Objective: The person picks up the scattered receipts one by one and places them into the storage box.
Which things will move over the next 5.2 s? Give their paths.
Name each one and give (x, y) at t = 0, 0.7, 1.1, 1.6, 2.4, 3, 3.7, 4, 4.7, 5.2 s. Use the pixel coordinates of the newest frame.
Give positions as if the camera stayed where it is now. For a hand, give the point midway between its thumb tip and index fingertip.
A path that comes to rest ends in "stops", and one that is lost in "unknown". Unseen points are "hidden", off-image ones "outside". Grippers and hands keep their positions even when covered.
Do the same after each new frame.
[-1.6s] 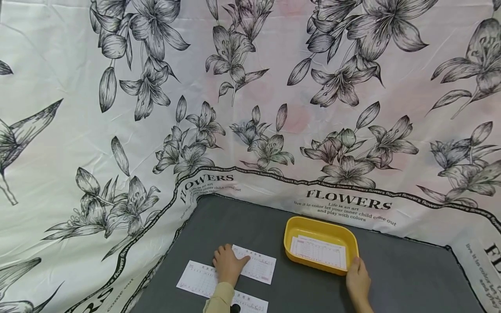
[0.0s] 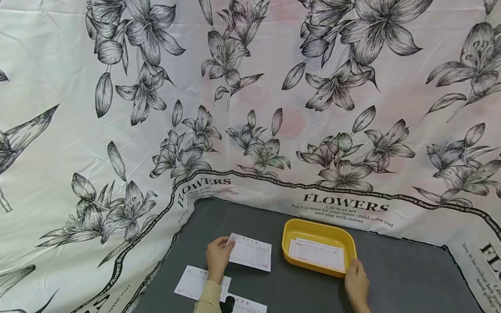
white paper receipt: (250, 252) (279, 236) (291, 235) (313, 251) (315, 254) stops
left hand: (237, 238) (264, 223) (280, 222) (292, 229) (298, 232) (280, 235) (225, 247) (205, 258) (197, 269) (198, 270)

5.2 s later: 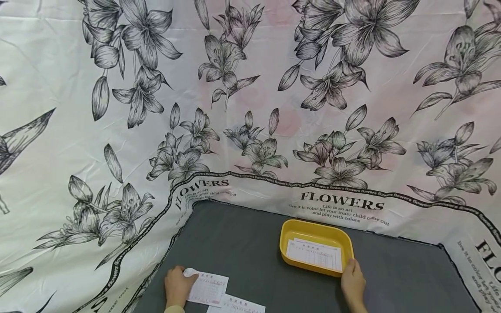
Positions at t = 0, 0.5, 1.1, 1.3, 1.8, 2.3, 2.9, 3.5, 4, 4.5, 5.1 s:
white paper receipt: (202, 287) (201, 286) (203, 266) (213, 254) (246, 243) (287, 239) (311, 248) (313, 248) (315, 251) (322, 250) (322, 250)
left hand: (196, 272) (189, 274) (191, 256) (199, 246) (235, 233) (272, 227) (295, 234) (297, 238) (292, 235) (271, 245) (244, 277)

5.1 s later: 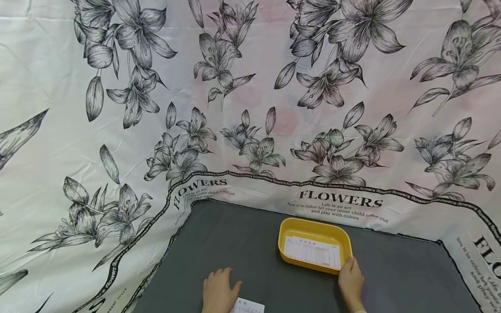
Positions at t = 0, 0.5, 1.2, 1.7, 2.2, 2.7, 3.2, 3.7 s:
white paper receipt: (245, 307) (237, 305) (237, 305) (242, 295) (247, 285) (252, 273) (286, 243) (306, 243)
left hand: (242, 277) (223, 296) (227, 295) unknown

